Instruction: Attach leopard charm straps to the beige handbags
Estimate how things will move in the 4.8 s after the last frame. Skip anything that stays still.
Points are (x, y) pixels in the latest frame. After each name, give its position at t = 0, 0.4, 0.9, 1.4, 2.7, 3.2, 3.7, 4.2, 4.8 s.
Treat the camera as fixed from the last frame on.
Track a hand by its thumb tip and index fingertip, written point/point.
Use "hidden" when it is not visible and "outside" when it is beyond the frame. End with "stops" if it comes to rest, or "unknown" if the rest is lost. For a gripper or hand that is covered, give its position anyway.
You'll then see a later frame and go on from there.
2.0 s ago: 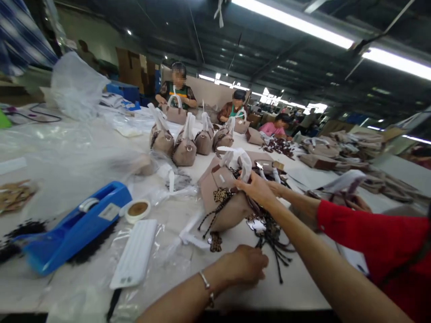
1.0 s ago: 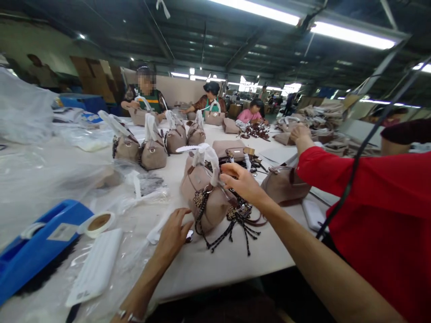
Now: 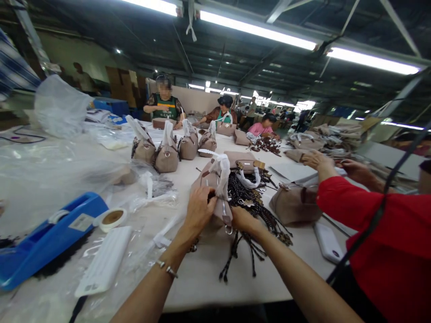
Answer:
beige handbag with wrapped handles: (213, 205) (205, 197) (205, 197) (205, 197) (212, 192) stops
white wrapping strip: (162, 239) (162, 239) (162, 239) (162, 239) (148, 222) (163, 220) (166, 225) (173, 227) (161, 220)
left hand: (214, 196)/(216, 192) (212, 210)/(216, 204) (220, 237)/(229, 224) (214, 231)/(221, 224) (157, 204)/(160, 206) (169, 203)/(172, 203) (171, 205)/(173, 209) (175, 210)/(176, 216) (161, 207)/(162, 212)
right hand: (231, 224)/(228, 219) (243, 211)/(239, 208) (235, 211)/(232, 210) (235, 205)/(231, 202) (227, 202)/(223, 193) (210, 211)/(209, 212) (184, 259)/(186, 247) (186, 244)/(184, 248) (225, 217)/(223, 225)

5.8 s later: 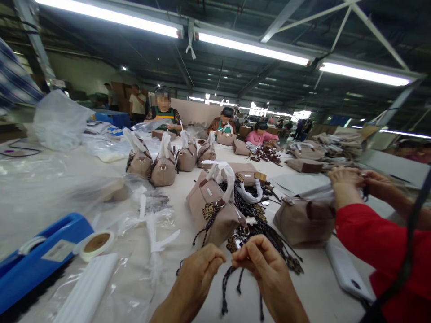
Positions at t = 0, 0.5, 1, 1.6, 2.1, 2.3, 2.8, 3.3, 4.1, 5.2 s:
left hand: (221, 257)/(225, 265) (208, 247)/(209, 257) (220, 238)/(219, 248) (217, 211)/(216, 211) (216, 210)/(216, 209) (214, 207)/(216, 208) (212, 204)/(211, 210) (213, 207)/(216, 203) (212, 208)/(213, 207) (212, 205)/(209, 210)
right hand: (251, 245)/(247, 253) (262, 231)/(264, 225) (228, 239)/(226, 242) (227, 209)/(225, 213) (221, 207)/(218, 212) (221, 207)/(218, 210) (222, 207)/(217, 204) (220, 209)/(217, 212) (220, 206)/(215, 212) (217, 207)/(210, 208)

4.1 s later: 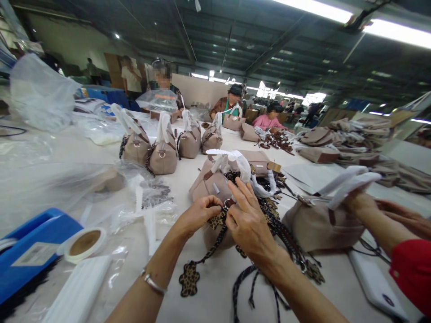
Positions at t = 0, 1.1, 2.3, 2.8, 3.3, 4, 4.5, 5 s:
left hand: (223, 210)/(223, 208) (223, 206)/(218, 212) (215, 202)/(216, 205) (199, 186)/(199, 193) unknown
right hand: (233, 210)/(226, 216) (229, 211)/(219, 210) (226, 218)/(218, 219) (231, 204)/(231, 204) (232, 216)/(226, 209) (234, 210)/(235, 204) (232, 210)/(238, 204) (231, 213)/(236, 215)

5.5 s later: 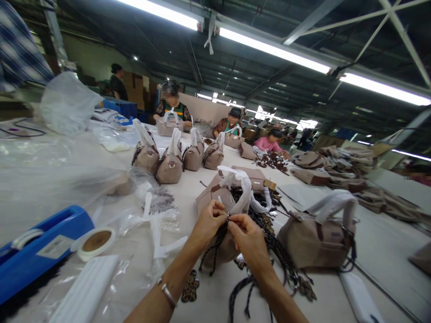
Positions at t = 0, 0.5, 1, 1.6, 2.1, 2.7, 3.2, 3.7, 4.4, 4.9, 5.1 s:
beige handbag with wrapped handles: (224, 214) (224, 214) (224, 214) (224, 214) (223, 223) (223, 222) (221, 223) (220, 224) (221, 224) (213, 229) (213, 231)
left hand: (228, 217)/(224, 210) (232, 213)/(229, 213) (233, 214)/(225, 207) (232, 216)/(230, 215) (229, 215)/(229, 220) (227, 211)/(231, 215) (226, 213)/(230, 215) (227, 215)/(232, 217) (237, 235)/(246, 235) (238, 245)/(245, 244) (236, 242)/(243, 247)
right hand: (230, 221)/(232, 222) (233, 221)/(237, 223) (239, 218)/(232, 216) (236, 217)/(235, 221) (247, 215)/(243, 216) (241, 216)/(234, 215) (239, 218)/(232, 222) (241, 218)/(234, 219) (247, 224)/(246, 232) (251, 225)/(250, 231) (250, 223)/(250, 228)

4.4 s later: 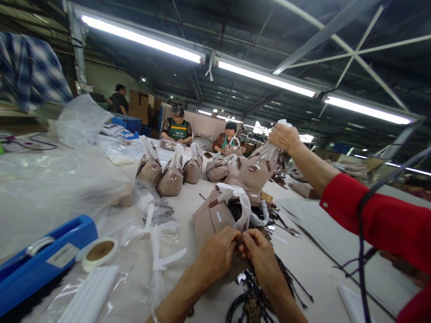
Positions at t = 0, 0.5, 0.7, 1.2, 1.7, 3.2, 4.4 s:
beige handbag with wrapped handles: (219, 231) (212, 236) (212, 237) (221, 248) (221, 248) (221, 248) (218, 243)
left hand: (234, 243)/(242, 243) (235, 254)/(241, 252) (233, 249)/(239, 254) (226, 229)/(223, 230) (213, 224)/(210, 227) (224, 242)/(224, 244) (226, 252)/(231, 252)
right hand: (242, 231)/(242, 240) (246, 232)/(246, 239) (246, 231)/(246, 236) (251, 227)/(251, 229) (242, 235)/(240, 234) (228, 245)/(230, 244) (237, 240)/(240, 228)

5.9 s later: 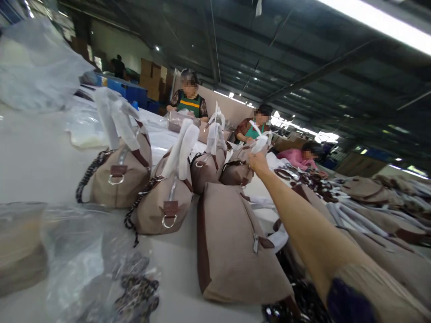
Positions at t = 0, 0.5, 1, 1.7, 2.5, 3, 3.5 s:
right hand: (246, 151)/(250, 151) (261, 206)/(265, 207) (299, 148)/(286, 145) unknown

